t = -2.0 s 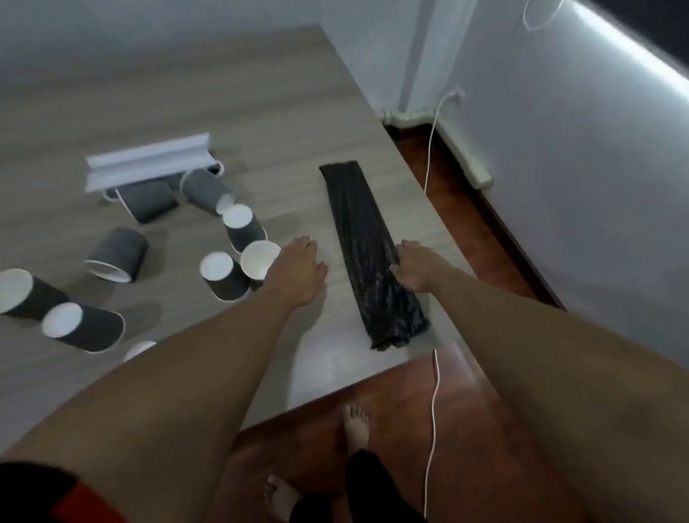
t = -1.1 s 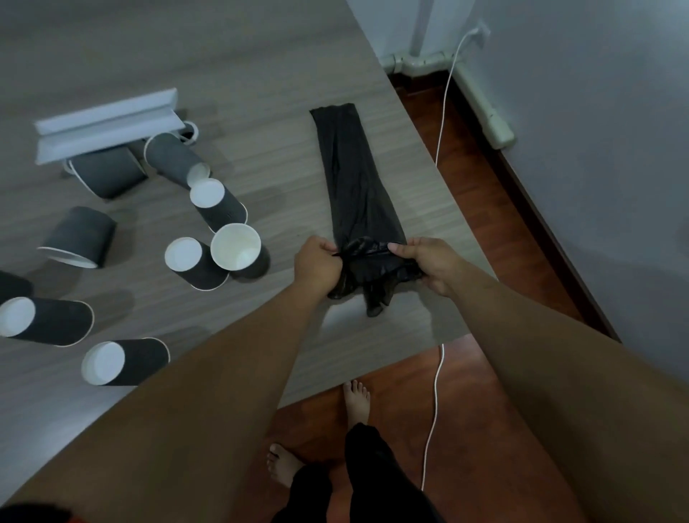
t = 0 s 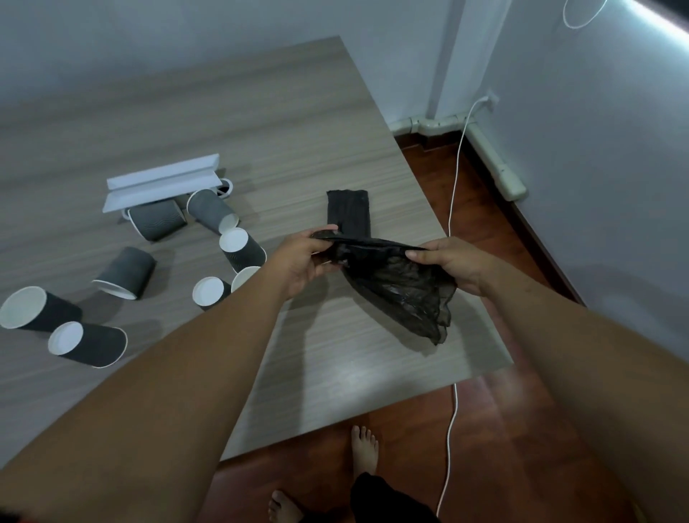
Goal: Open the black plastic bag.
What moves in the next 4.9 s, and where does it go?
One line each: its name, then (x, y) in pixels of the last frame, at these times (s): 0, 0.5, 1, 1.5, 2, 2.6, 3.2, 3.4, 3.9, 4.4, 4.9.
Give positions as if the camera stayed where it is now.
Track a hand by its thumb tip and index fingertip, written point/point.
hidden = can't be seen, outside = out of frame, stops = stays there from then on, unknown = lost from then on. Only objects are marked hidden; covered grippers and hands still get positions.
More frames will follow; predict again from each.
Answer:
black plastic bag: (388, 267) (369, 264) (365, 260) (352, 260) (356, 248) (367, 277) (343, 265) (326, 268) (319, 246) (224, 248) (2, 383)
left hand: (332, 249)/(338, 232) (341, 235)/(347, 262) (331, 254)/(329, 262) (295, 257)/(301, 247) (325, 242)/(293, 235) (287, 252)/(303, 246) (248, 258)/(258, 257) (260, 252)/(271, 257) (227, 222)/(240, 211) (66, 243)/(104, 231) outside
right hand: (405, 256)/(402, 263) (375, 255)/(374, 261) (387, 241)/(391, 250) (382, 248)/(377, 249) (373, 225)/(374, 225) (435, 235)/(427, 248) (453, 225)/(437, 236) (444, 244)/(429, 247) (459, 247)/(441, 232) (361, 211)/(325, 214) (113, 286)/(96, 322)

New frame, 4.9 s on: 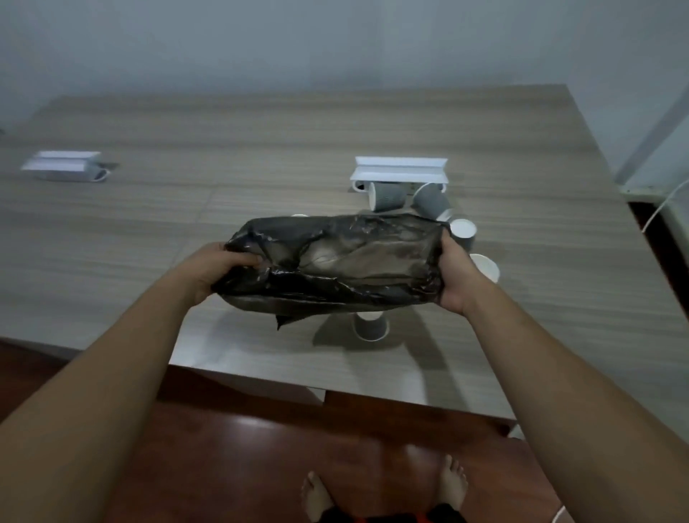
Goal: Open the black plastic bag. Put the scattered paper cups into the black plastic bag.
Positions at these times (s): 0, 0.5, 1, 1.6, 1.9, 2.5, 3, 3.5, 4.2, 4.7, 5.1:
black plastic bag: (334, 264) (283, 329) (258, 349) (253, 323) (264, 317) (275, 309) (273, 313) (295, 308) (315, 310) (309, 308) (282, 300)
gray paper cup: (371, 326) (371, 326) (371, 326) (371, 326) (371, 326) (383, 290) (290, 304) (311, 304) (320, 304) (311, 294) (305, 286)
gray paper cup: (430, 270) (430, 270) (430, 270) (430, 270) (430, 270) (430, 270) (430, 270) (430, 270) (415, 269) (295, 308) (288, 308)
left hand: (255, 257)/(254, 262) (215, 291)/(223, 307) (236, 305)/(238, 319) (202, 275)/(217, 291) (215, 270)/(226, 283) (224, 280)/(233, 286) (225, 290)/(232, 297) (248, 279)/(257, 290) (272, 285)/(277, 293) (263, 284)/(269, 291) (237, 265)/(253, 279)
right hand: (433, 224)/(396, 247) (356, 320)/(383, 315) (256, 337)/(253, 329) (272, 310)/(276, 307) (351, 319)/(350, 289) (379, 288)/(401, 285) (302, 295)/(307, 300) (354, 296)/(345, 297) (418, 269)/(415, 246) (301, 302)/(313, 305) (322, 269)/(329, 275)

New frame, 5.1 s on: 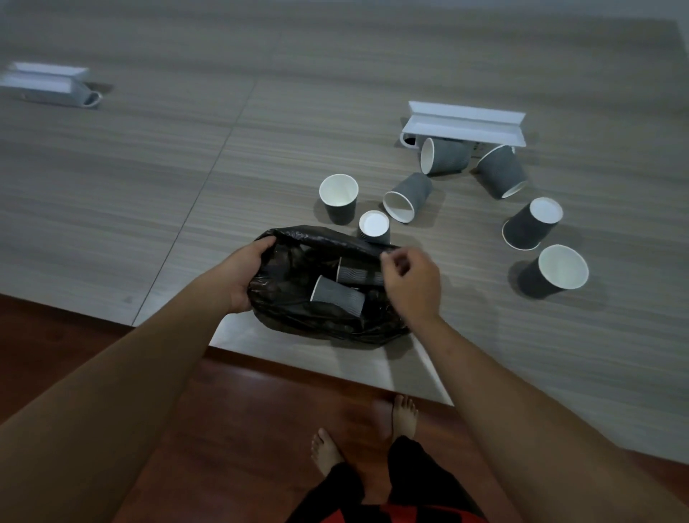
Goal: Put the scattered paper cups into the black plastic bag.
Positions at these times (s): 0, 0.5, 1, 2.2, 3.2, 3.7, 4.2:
black plastic bag: (332, 287) (333, 284) (335, 284) (314, 265) (316, 268) (315, 273) (325, 269)
gray paper cup: (338, 297) (338, 293) hidden (332, 277) (332, 284) (331, 288) (336, 288)
gray paper cup: (375, 226) (374, 217) (322, 284) (309, 254) hidden hidden hidden
gray paper cup: (339, 197) (339, 197) (339, 197) (339, 197) (288, 270) (291, 283) (298, 279)
left hand: (278, 240)/(297, 259) (285, 232)/(299, 256) (275, 233)/(290, 251) (236, 249)/(252, 253) (233, 242)/(248, 252) (252, 241)/(265, 252) (264, 230)/(274, 242)
right hand: (383, 254)/(389, 260) (358, 223)/(380, 202) (326, 260)/(329, 270) (340, 211)/(341, 216) (300, 248)/(300, 251) (385, 225)/(384, 211) (405, 214)/(417, 202)

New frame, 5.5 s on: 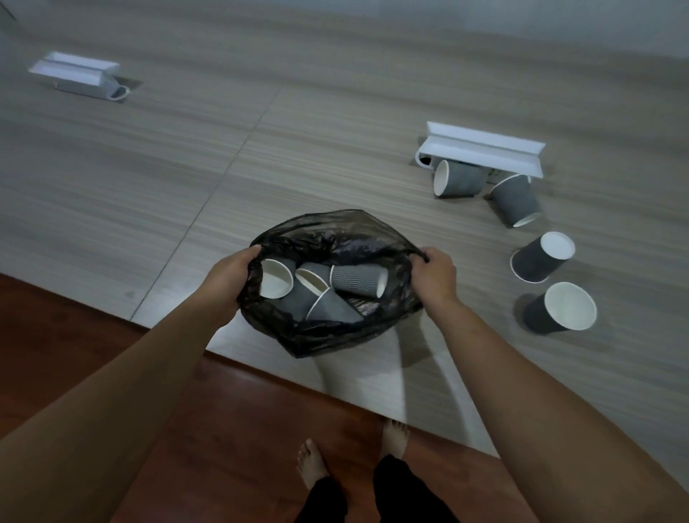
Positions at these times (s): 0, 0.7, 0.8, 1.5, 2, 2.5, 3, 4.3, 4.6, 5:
black plastic bag: (332, 283) (397, 258) (394, 257) (390, 261) (389, 254) (376, 248) (406, 247) (398, 258) (402, 257) (429, 255)
gray paper cup: (334, 310) (411, 292) (411, 291) (409, 288) hidden hidden hidden hidden hidden hidden
gray paper cup: (303, 294) (380, 282) (380, 281) (384, 278) hidden hidden hidden hidden hidden hidden
gray paper cup: (274, 278) (359, 254) (358, 253) (361, 245) (370, 235) (357, 236) (364, 237) hidden hidden hidden
gray paper cup: (460, 179) (460, 179) (460, 179) (452, 174) (390, 231) (387, 226) (384, 228) (386, 232) (386, 230) (419, 232)
gray paper cup: (561, 308) (561, 308) (561, 308) (561, 308) (561, 308) (561, 308) (561, 308) (417, 266) (431, 271) (467, 272)
left hand: (262, 246)/(270, 255) (324, 218)/(335, 223) (324, 219)/(332, 224) (323, 212)/(331, 219) (328, 205)/(346, 214) (318, 207)/(334, 213) (331, 214)/(353, 213) (333, 221)/(357, 225) (336, 223)/(361, 226) (360, 221)/(382, 221)
right hand: (420, 253)/(413, 255) (484, 208)/(478, 217) (479, 197)/(472, 198) (453, 177)/(465, 170) (418, 241)/(406, 226) (434, 252)/(465, 230) (513, 238)/(508, 235) (422, 281)/(438, 207) (502, 250)/(498, 259) (550, 249)/(550, 250)

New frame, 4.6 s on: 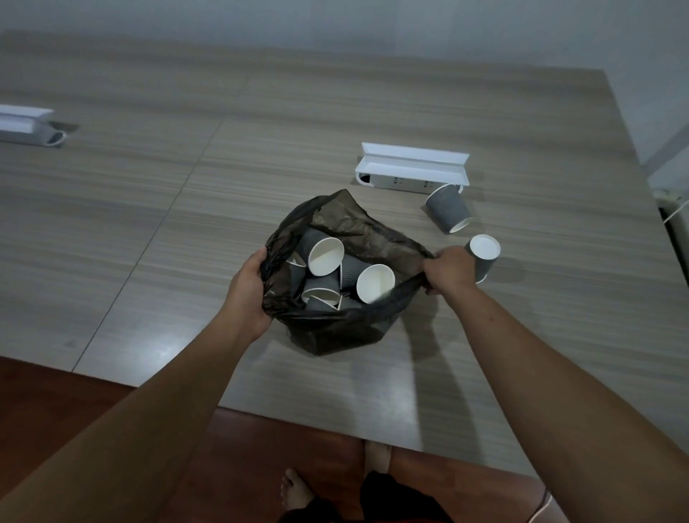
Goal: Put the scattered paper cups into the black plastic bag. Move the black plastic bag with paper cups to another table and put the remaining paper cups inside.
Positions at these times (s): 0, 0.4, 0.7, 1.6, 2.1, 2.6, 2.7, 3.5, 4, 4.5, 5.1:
black plastic bag: (339, 275) (364, 271) (375, 270) (368, 269) (367, 268) (371, 267) (366, 267) (411, 276) outside hidden hidden
gray paper cup: (321, 251) (355, 249) (359, 246) (351, 237) (357, 233) (363, 227) (351, 230) (399, 251) outside outside hidden
gray paper cup: (374, 285) (411, 280) (426, 284) (411, 288) (424, 280) (441, 271) (431, 270) (468, 282) outside hidden hidden
gray paper cup: (481, 256) (481, 256) (476, 255) (360, 283) (385, 287) (384, 294) hidden hidden hidden hidden hidden
gray paper cup: (448, 208) (448, 208) (448, 208) (448, 208) (446, 202) (364, 260) (342, 265) (389, 278) hidden hidden hidden
left hand: (269, 250)/(296, 249) (293, 245)/(316, 243) (308, 241)/(327, 244) (309, 239)/(323, 242) (309, 243)/(321, 250) (301, 226)/(316, 236) (293, 226)/(308, 235) (332, 213)/(349, 224) (683, 274)/(686, 302) outside unknown
right hand: (431, 258)/(431, 266) (472, 253)/(474, 253) (462, 260)/(482, 235) (390, 235)/(398, 232) (433, 221)/(459, 207) (364, 276)/(371, 241) (345, 287)/(348, 244) (527, 263)/(521, 264) outside unknown

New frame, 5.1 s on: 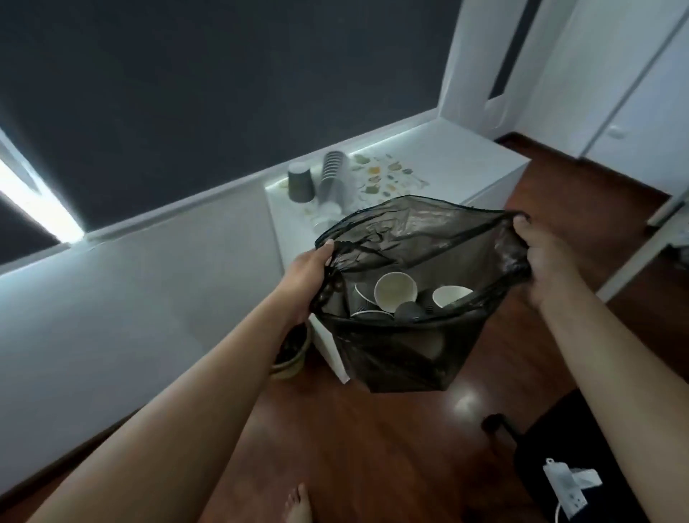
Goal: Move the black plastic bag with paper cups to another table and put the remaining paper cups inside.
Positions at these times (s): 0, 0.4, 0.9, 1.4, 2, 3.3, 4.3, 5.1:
black plastic bag: (415, 291) (500, 216) (596, 164) outside outside outside outside outside
gray paper cup: (395, 291) (476, 213) (582, 160) outside outside outside outside hidden
gray paper cup: (451, 298) (531, 226) (628, 172) outside hidden hidden hidden hidden
left hand: (336, 239)/(347, 260) (439, 160)/(446, 176) (548, 109)/(550, 121) (671, 89)/(674, 108) outside outside outside outside
right hand: (512, 214)/(501, 222) (614, 162)/(605, 166) outside outside outside outside outside outside

